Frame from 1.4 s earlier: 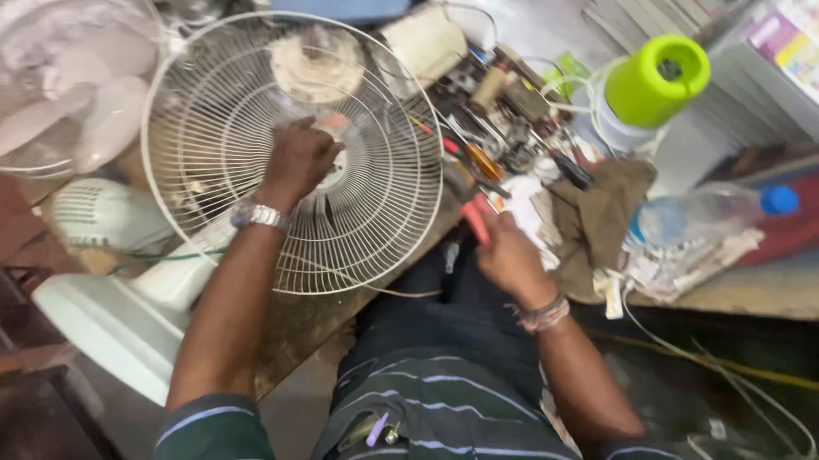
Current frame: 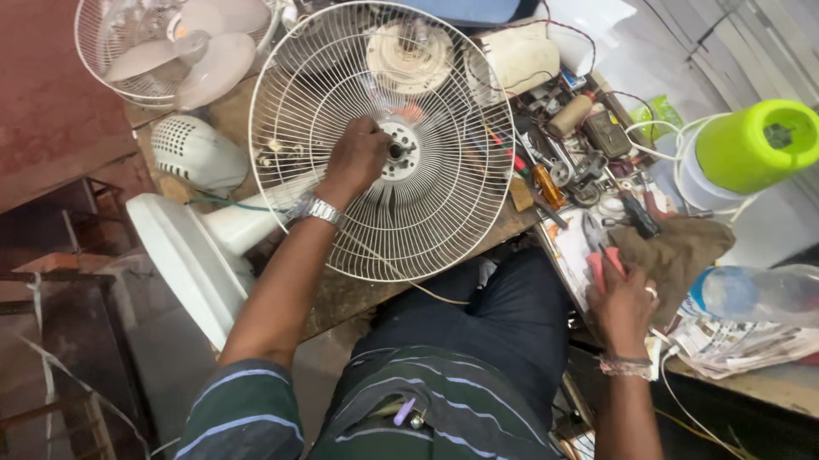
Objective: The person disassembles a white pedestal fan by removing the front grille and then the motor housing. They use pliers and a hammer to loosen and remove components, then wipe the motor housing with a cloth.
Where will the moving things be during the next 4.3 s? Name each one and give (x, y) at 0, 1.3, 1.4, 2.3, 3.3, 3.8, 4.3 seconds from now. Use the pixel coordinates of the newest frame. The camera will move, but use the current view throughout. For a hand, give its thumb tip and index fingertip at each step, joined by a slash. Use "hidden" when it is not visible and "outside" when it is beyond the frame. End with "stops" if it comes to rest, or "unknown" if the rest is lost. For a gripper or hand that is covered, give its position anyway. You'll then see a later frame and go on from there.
white fan with wire rear grille: (377, 156) (388, 161) (390, 161) (394, 182) stops
left hand: (385, 151)/(387, 147) (411, 148)/(401, 151) (413, 152)/(404, 152) (430, 165)/(422, 167) (400, 198)/(397, 178) (421, 194)/(417, 181) (402, 200)/(401, 165)
right hand: (592, 286)/(604, 258) (419, 152)/(419, 150) (423, 158)/(424, 155) (427, 177)/(419, 161) (432, 191)/(427, 191) (486, 165)/(482, 166) (424, 194)/(424, 180)

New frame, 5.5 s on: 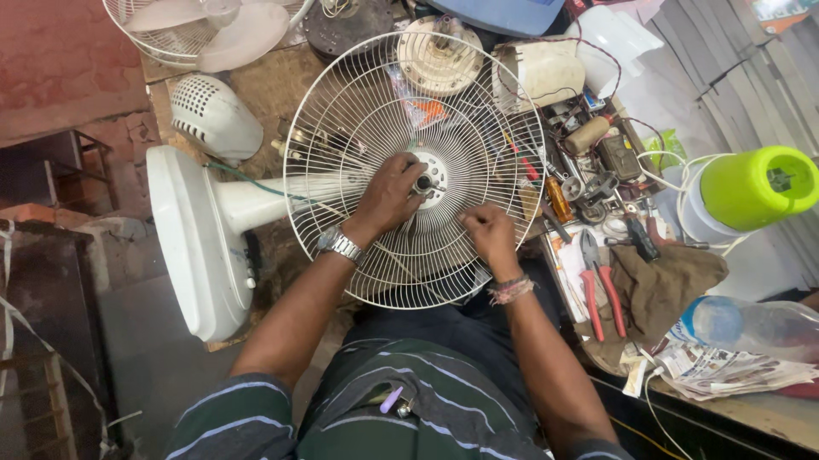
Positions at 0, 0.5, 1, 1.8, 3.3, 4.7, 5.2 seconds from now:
left hand: (422, 200)/(424, 170) (417, 195)/(421, 168) (416, 197)/(420, 168) (427, 195)/(429, 177) (418, 214)/(426, 218) outside outside
right hand: (463, 217)/(466, 214) (439, 190)/(427, 181) (433, 197)/(438, 199) (500, 200)/(495, 197) (430, 232)/(426, 225) (431, 289)/(429, 265) (428, 285)/(426, 265)

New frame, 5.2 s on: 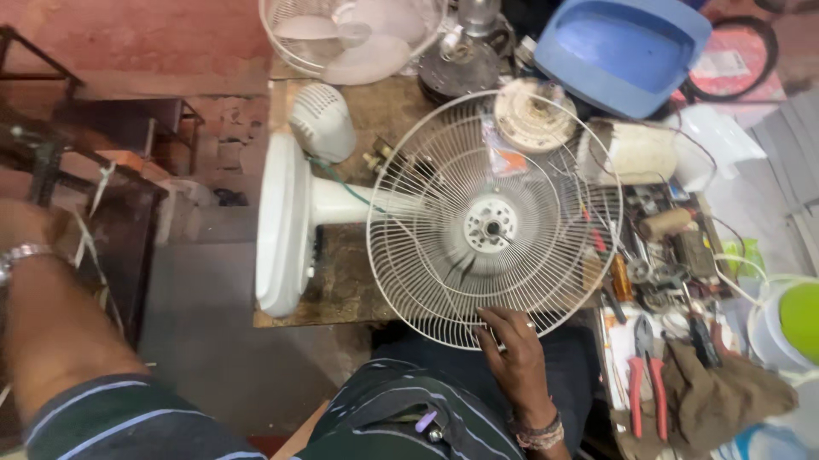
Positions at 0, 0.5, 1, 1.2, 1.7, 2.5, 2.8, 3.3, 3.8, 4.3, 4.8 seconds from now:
left hand: (74, 194)/(45, 183) (309, 116)/(271, 55) (460, 247)/(475, 223) (458, 245)/(476, 221) (470, 251)/(480, 220) (467, 258)/(468, 247) (468, 257)/(468, 248) (493, 241)/(493, 234) (493, 235)/(487, 236) (493, 262)/(492, 258) (495, 269)/(492, 255)
right hand: (477, 330)/(480, 311) (497, 264)/(515, 231) (499, 247)/(502, 246) (508, 247)/(506, 244) (488, 272)/(488, 271) (499, 251)/(497, 252) (506, 233)/(505, 229) (509, 232)/(509, 229) (513, 234)/(517, 233) (505, 239)/(495, 250) (515, 233)/(508, 232)

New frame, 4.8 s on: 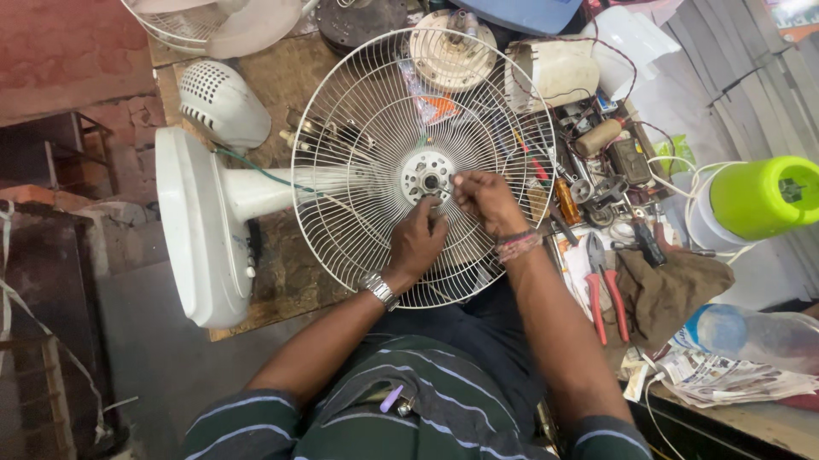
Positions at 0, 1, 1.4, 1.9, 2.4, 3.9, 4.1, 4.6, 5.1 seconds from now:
white fan with wire rear grille: (418, 176) (418, 176) (418, 176) (418, 176) (418, 176) (418, 176) (418, 176) (420, 179) (413, 143)
left hand: (444, 218)/(439, 205) (430, 190)/(430, 189) (433, 188)/(427, 187) (450, 172)/(456, 173) (364, 202)/(369, 196) (84, 209)/(71, 200) (66, 191)/(45, 180) (409, 217)/(410, 193) (405, 180)/(394, 131)
right hand: (457, 177)/(450, 176) (437, 196)/(439, 179) (441, 199)/(438, 196) (463, 190)/(464, 182) (385, 243)/(400, 188) (439, 290)/(434, 265) (494, 279)/(503, 281) (473, 271)/(467, 258) (496, 220)/(486, 215)

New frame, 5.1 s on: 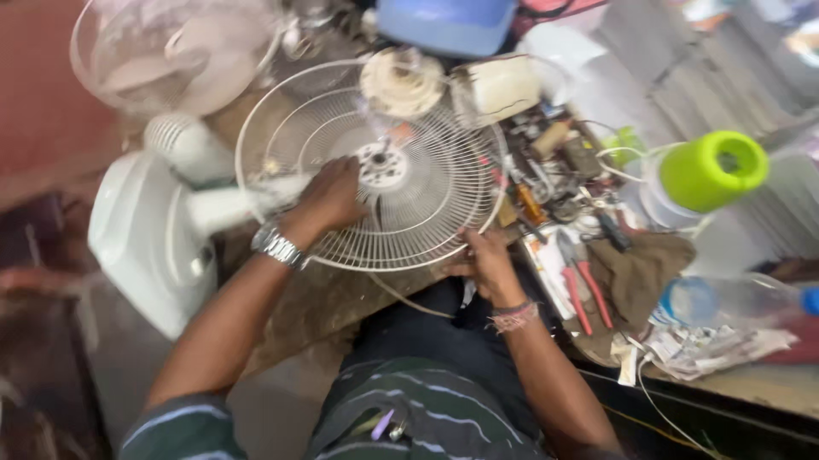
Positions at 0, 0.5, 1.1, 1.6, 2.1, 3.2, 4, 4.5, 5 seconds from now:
left hand: (374, 204)/(357, 161) (390, 157)/(374, 160) (387, 149)/(374, 155) (374, 148)/(370, 149) (376, 157)/(375, 156) (365, 162)/(368, 153) (313, 124)/(310, 121) (112, 191)/(97, 185) (94, 198)/(77, 187)
right hand: (465, 230)/(456, 226) (465, 232)/(446, 227) (470, 241)/(455, 229) (470, 221)/(456, 216) (468, 222)/(457, 216) (467, 241)/(458, 232) (463, 243)/(456, 230) stops

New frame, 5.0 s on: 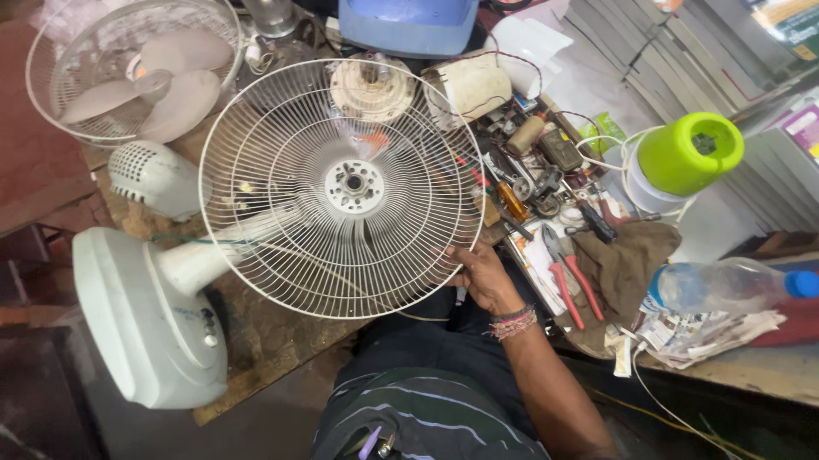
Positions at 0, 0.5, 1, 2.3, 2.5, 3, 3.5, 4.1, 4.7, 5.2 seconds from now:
small wooden block: (488, 212) (488, 212) (488, 212) (488, 212) (488, 212) (488, 212) (491, 211) (464, 170) (400, 190) hidden
left hand: (57, 238)/(38, 229) (139, 234)/(116, 209) (355, 177)/(342, 183) (354, 196)/(349, 197) (361, 190)/(353, 195) (348, 194)/(345, 185) (352, 205)/(344, 187) (363, 208)/(355, 168) (367, 203)/(358, 172) (372, 202)/(359, 170)
right hand: (448, 250)/(442, 240) (445, 281)/(441, 236) (443, 279)/(439, 232) (439, 277)/(430, 253) (436, 271)/(428, 251) (437, 268)/(426, 255) (486, 210)/(493, 194) (468, 164)/(467, 154) (405, 185)/(404, 169) (484, 197)/(480, 201)

